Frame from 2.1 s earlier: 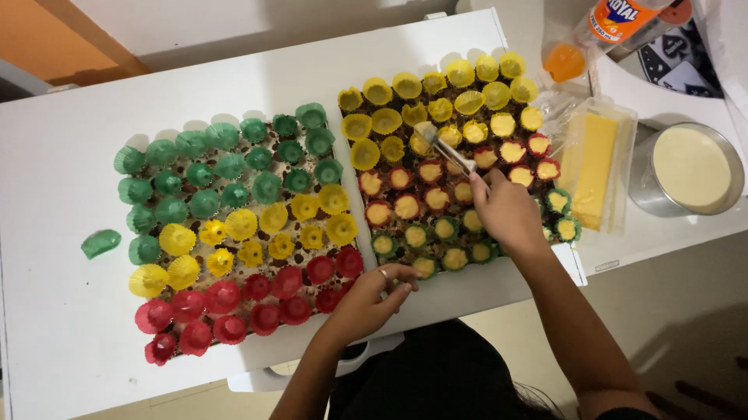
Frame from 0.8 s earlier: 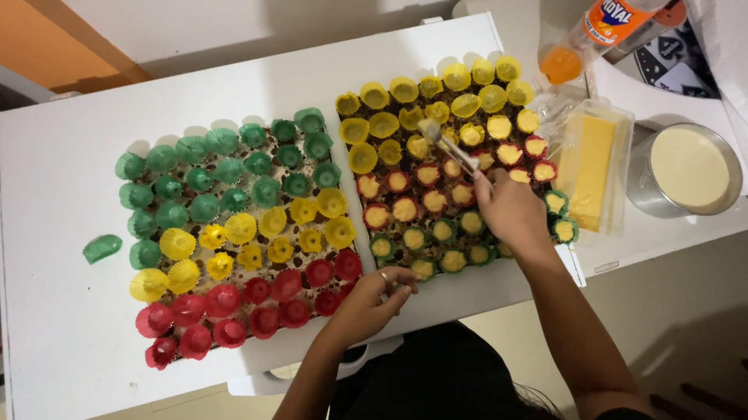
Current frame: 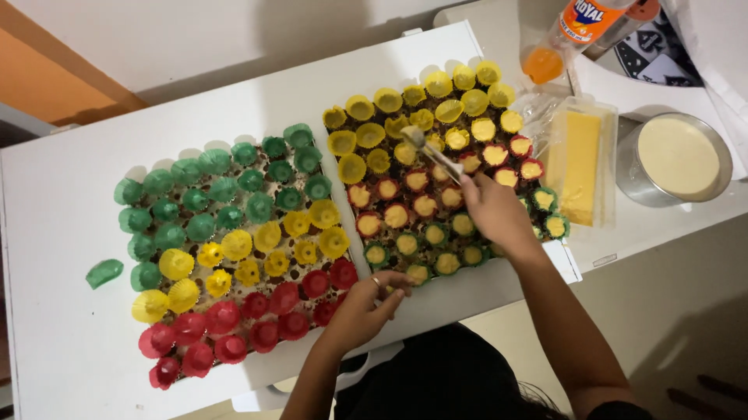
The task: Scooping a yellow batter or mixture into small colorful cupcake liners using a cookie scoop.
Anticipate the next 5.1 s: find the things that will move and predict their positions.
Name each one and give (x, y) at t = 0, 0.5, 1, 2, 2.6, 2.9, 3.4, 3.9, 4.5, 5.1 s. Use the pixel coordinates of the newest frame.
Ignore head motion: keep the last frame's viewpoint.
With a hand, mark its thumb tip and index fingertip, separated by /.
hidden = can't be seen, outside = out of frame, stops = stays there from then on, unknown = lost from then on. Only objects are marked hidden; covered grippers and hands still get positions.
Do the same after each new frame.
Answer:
metal cookie scoop: (446, 165) (484, 176) (532, 183) (538, 180) (546, 177) (548, 175) stops
left hand: (402, 292)/(409, 284) (405, 158)/(398, 163) (405, 159)/(401, 164) (416, 162)/(410, 160) (398, 162)/(417, 139) (400, 143)/(410, 130) (404, 137)/(400, 141) (403, 139)/(402, 144) (408, 141)/(405, 142) (410, 146)/(408, 144)
right hand: (463, 177)/(470, 192) (505, 183)/(468, 208) (556, 195)/(509, 218) (562, 192)/(516, 214) (570, 190)/(522, 212) (573, 189)/(523, 210) stops

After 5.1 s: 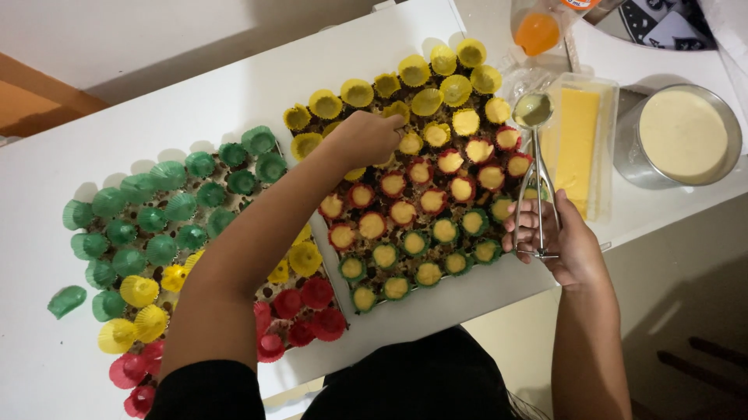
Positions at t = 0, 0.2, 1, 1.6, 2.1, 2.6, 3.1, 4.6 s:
metal cookie scoop: (538, 171) (540, 172) (661, 198) (652, 197) (576, 209) (587, 213) (587, 221) (592, 222)
left hand: (384, 144)/(382, 141) (385, 139)/(385, 140) (327, 176)/(323, 150) (273, 239)/(271, 223) (305, 251)/(308, 235) (292, 255)/(293, 241) (318, 255)/(321, 244) (319, 259)/(323, 250)
right hand: (563, 187)/(511, 211) (565, 188)/(513, 212) (677, 230)/(615, 223) (673, 220)/(647, 214) (582, 198)/(576, 225) (606, 213)/(584, 222) (593, 238)/(580, 239) (575, 247)/(603, 235)

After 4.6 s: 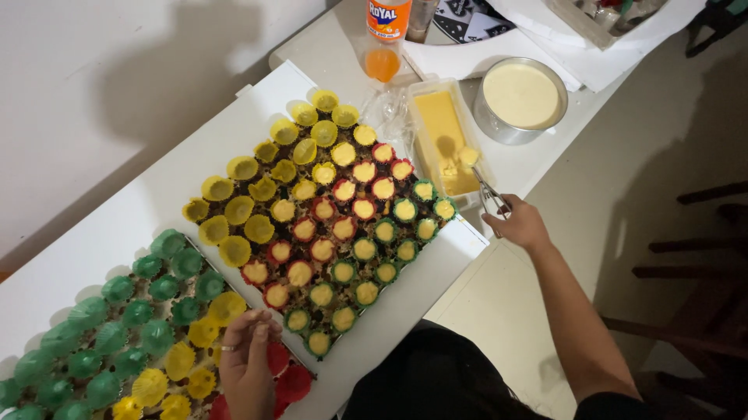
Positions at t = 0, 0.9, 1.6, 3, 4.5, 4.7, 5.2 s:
metal cookie scoop: (487, 191) (487, 196) (488, 208) (486, 203) stops
left hand: (259, 325)/(260, 315) (268, 321)/(266, 307) (271, 320)/(269, 307) (267, 340)/(268, 325) (235, 381)/(239, 366) (235, 377)/(238, 360) (234, 377)/(236, 361)
right hand: (485, 217)/(502, 198) (505, 192)/(487, 207) (501, 207)/(477, 224) (502, 203)/(482, 221) (502, 201)/(486, 219) stops

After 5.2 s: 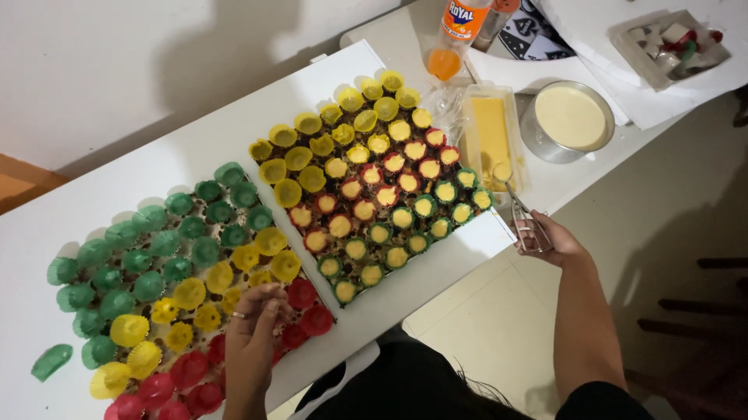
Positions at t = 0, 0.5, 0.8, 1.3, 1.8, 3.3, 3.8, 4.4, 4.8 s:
metal cookie scoop: (520, 209) (527, 185) (429, 172) (346, 186) (346, 187) (337, 182) stops
left hand: (272, 303)/(275, 290) (268, 307)/(270, 293) (258, 320)/(260, 306) (219, 349)/(220, 334) (212, 348)/(215, 334) (256, 297)/(254, 288) (297, 192)/(296, 189) (298, 193)/(298, 190) (303, 194)/(302, 191)
right hand: (535, 212)/(517, 225) (545, 191)/(512, 202) (449, 180)/(423, 197) (357, 197)/(365, 207) (354, 200)/(366, 195) stops

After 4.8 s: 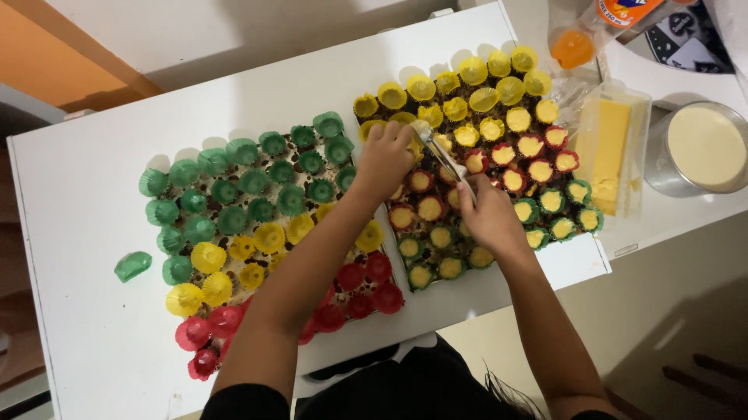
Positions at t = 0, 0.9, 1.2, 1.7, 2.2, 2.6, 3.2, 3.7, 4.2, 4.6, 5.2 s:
metal cookie scoop: (449, 161) (451, 167) (451, 169) (453, 177) (457, 177) (458, 177) (451, 185) stops
left hand: (396, 162)/(397, 160) (403, 154)/(396, 155) (400, 151)/(396, 150) (399, 157)/(395, 150) (388, 154)/(384, 156) (389, 160)/(383, 152) (381, 155)/(367, 130) (370, 151)/(363, 118) (379, 148)/(369, 124) (376, 148)/(370, 118) (381, 146)/(387, 127)
right hand: (459, 183)/(468, 185) (466, 190)/(471, 190) (465, 191)/(470, 193) (470, 192)/(456, 204) (478, 190)/(459, 205) (481, 186)/(457, 202) (475, 192)/(447, 207) stops

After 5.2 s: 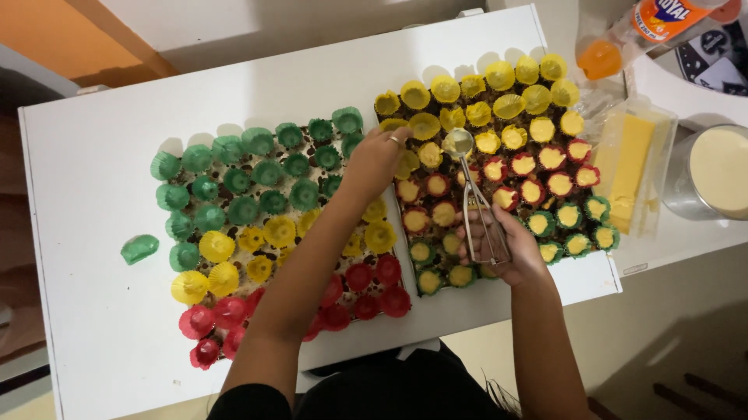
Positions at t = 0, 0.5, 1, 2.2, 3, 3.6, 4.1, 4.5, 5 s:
left hand: (400, 150)/(407, 131) (402, 175)/(416, 154) (413, 184)/(423, 149) (405, 164)/(411, 141) (400, 177)/(410, 153) (394, 169)/(409, 150) (394, 161)/(417, 123) (391, 162)/(415, 119) (359, 145)/(374, 104)

